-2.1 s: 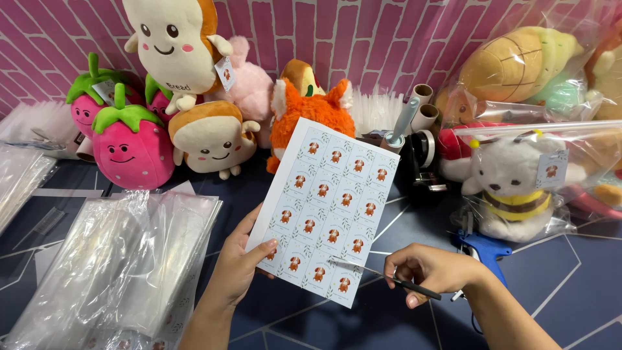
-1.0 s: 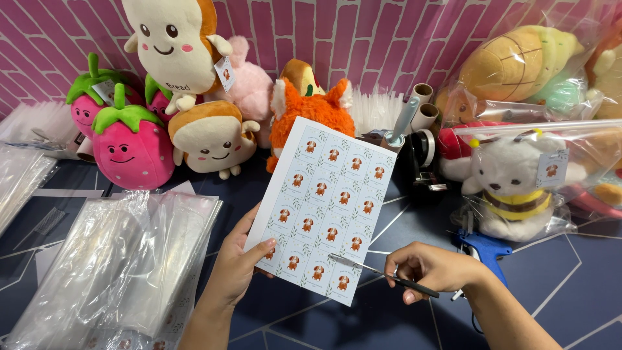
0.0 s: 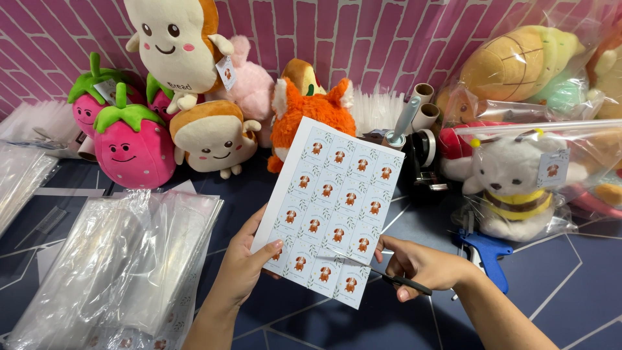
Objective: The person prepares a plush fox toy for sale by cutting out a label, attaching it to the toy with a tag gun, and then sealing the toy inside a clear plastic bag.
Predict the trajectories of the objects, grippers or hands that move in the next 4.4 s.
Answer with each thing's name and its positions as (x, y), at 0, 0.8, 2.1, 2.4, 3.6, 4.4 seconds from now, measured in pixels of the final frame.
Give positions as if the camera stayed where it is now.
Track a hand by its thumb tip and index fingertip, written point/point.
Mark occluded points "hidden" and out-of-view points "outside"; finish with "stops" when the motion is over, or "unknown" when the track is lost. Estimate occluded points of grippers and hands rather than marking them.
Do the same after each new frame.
sheet of printed labels: (328, 212) (326, 209) (303, 202) (297, 208) (282, 256) (241, 275)
black-handled scissors: (379, 272) (379, 272) (430, 251) (434, 246) (431, 253) (431, 253)
left hand: (282, 240)/(276, 201) (280, 239)/(274, 202) (262, 243)/(252, 207) (256, 250)/(247, 214) (231, 291)/(234, 260) (194, 312)/(176, 278)
right hand: (398, 300)/(383, 264) (396, 297)/(394, 265) (425, 267)/(433, 275) (427, 264)/(426, 266) (363, 261)/(357, 267) (368, 255)/(362, 264)

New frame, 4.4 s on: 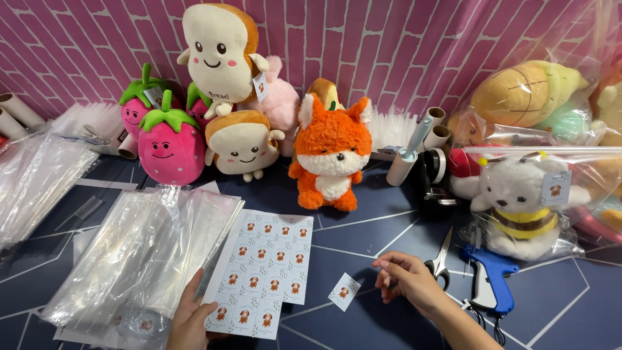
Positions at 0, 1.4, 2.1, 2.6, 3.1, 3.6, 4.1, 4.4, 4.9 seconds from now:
sheet of printed labels: (259, 272) (235, 272) (224, 254) (226, 250) (228, 244) stops
small single printed label: (344, 292) (344, 292) (344, 292) (344, 292) (344, 292) (344, 292) (328, 282) (320, 284) (334, 233)
blue tag gun: (491, 276) (491, 276) (491, 276) (491, 276) (491, 276) (491, 276) (493, 279) (506, 284) (442, 256)
left hand: (213, 301)/(199, 270) (245, 324)/(247, 299) (256, 300)/(226, 273) (267, 306)/(237, 270) (266, 307)/(241, 269) (323, 299)/(306, 283) (333, 295)/(322, 270) (317, 295)/(317, 279) (335, 237)/(332, 235)
right hand: (379, 261)/(373, 269) (372, 272)/(368, 280) (372, 274)/(369, 281) (371, 274)/(369, 282) (384, 277)/(379, 280) (501, 271)/(519, 297) (483, 278)/(507, 287) (491, 289)/(524, 304) (431, 269)/(420, 256)

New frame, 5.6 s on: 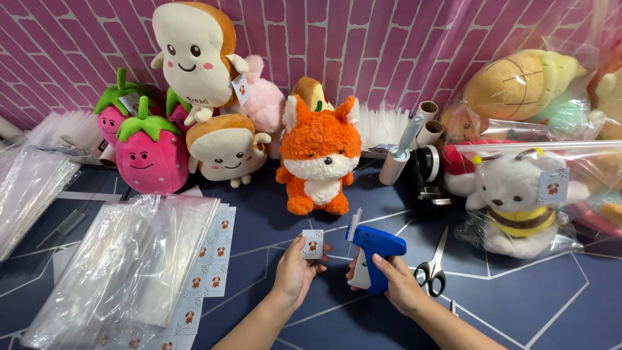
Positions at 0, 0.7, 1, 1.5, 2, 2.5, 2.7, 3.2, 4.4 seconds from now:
small single printed label: (312, 244) (328, 245) (329, 247) (331, 246) (332, 248) (340, 254) (340, 250) (337, 245) (377, 223)
blue tag gun: (373, 255) (372, 259) (372, 260) (372, 259) (371, 263) (368, 267) (367, 267) (362, 267) (399, 237)
left hand: (303, 240)/(318, 238) (320, 243)/(331, 238) (324, 245)/(334, 238) (329, 249)/(335, 234) (334, 256)/(337, 241) (342, 264)/(342, 243) (335, 259)/(343, 242) (330, 254)/(339, 245) (300, 186)/(282, 176)
right hand: (373, 255)/(355, 248) (372, 258)/(355, 258) (372, 258)/(357, 256) (371, 259)/(356, 256) (370, 262)/(353, 265) (369, 266)/(348, 267) (365, 268)/(347, 266) (362, 273)/(350, 257) (395, 235)/(383, 233)

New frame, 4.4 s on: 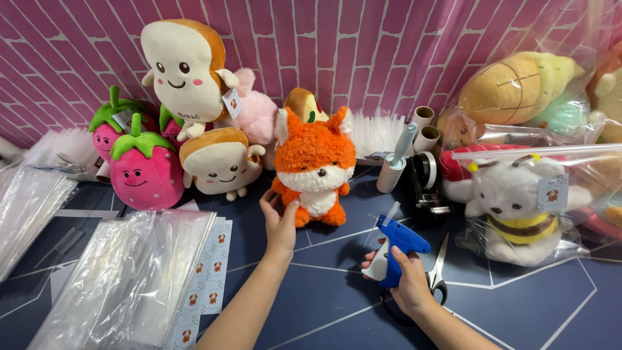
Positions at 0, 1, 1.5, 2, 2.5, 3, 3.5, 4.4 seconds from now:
small single printed label: (374, 233) (366, 228) (387, 231) (386, 234) (383, 240) (366, 224) (346, 206) (359, 246)
blue tag gun: (396, 249) (393, 244) (415, 219) (415, 224) (413, 232) (402, 228) (382, 222) (397, 246)
orange plush fox: (313, 168) (312, 209) (325, 236) (327, 255) (332, 270) (330, 285) (318, 285) (321, 279)
left hand: (295, 199)/(276, 188) (301, 236)/(289, 215) (311, 267)/(297, 225) (323, 289)/(294, 220) (327, 245)/(335, 222) (322, 259)/(336, 222) (308, 254)/(333, 234) (316, 243)/(323, 235)
right hand: (392, 246)/(381, 244) (385, 244)/(380, 232) (399, 229)/(394, 215) (402, 231)/(402, 222) (400, 240)/(397, 225) (383, 235)/(379, 225) (364, 231)/(362, 222) (381, 259)/(377, 244)

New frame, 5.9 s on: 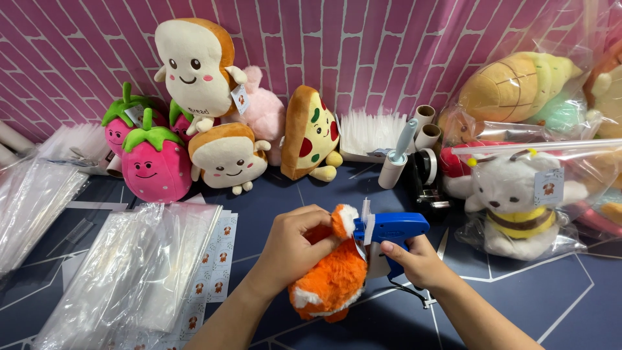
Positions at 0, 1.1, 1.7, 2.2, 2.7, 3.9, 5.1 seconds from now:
small single printed label: (361, 247) (364, 249) (369, 254) (368, 255) (365, 253) (364, 254) (371, 257)
blue tag gun: (394, 235) (397, 236) (401, 240) (398, 240) (396, 239) (400, 241) (403, 244)
left hand: (338, 238)/(340, 234) (335, 229)/(334, 223) (329, 235)/(339, 219) (339, 240)/(336, 236) (341, 240)/(338, 235) (331, 230)/(334, 221) (333, 236)/(331, 235)
right hand: (384, 243)/(377, 233) (384, 249)/(379, 245) (394, 250)/(387, 241) (392, 249)/(384, 237) (390, 249)/(383, 236) (389, 253)/(378, 250) (395, 255)/(386, 248)

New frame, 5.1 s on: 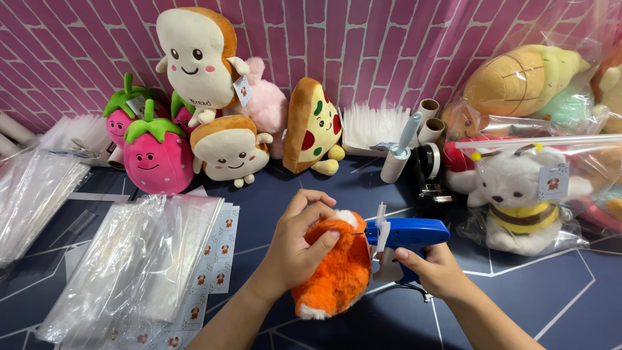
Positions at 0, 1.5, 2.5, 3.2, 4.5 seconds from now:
left hand: (337, 230)/(334, 229) (342, 231)/(346, 228) (330, 240)/(329, 240) (351, 244)/(349, 237) (350, 246)/(354, 228)
right hand: (398, 250)/(388, 243) (397, 254)/(390, 246) (396, 255)/(388, 246) (393, 255)/(393, 256) (390, 255)/(377, 261)

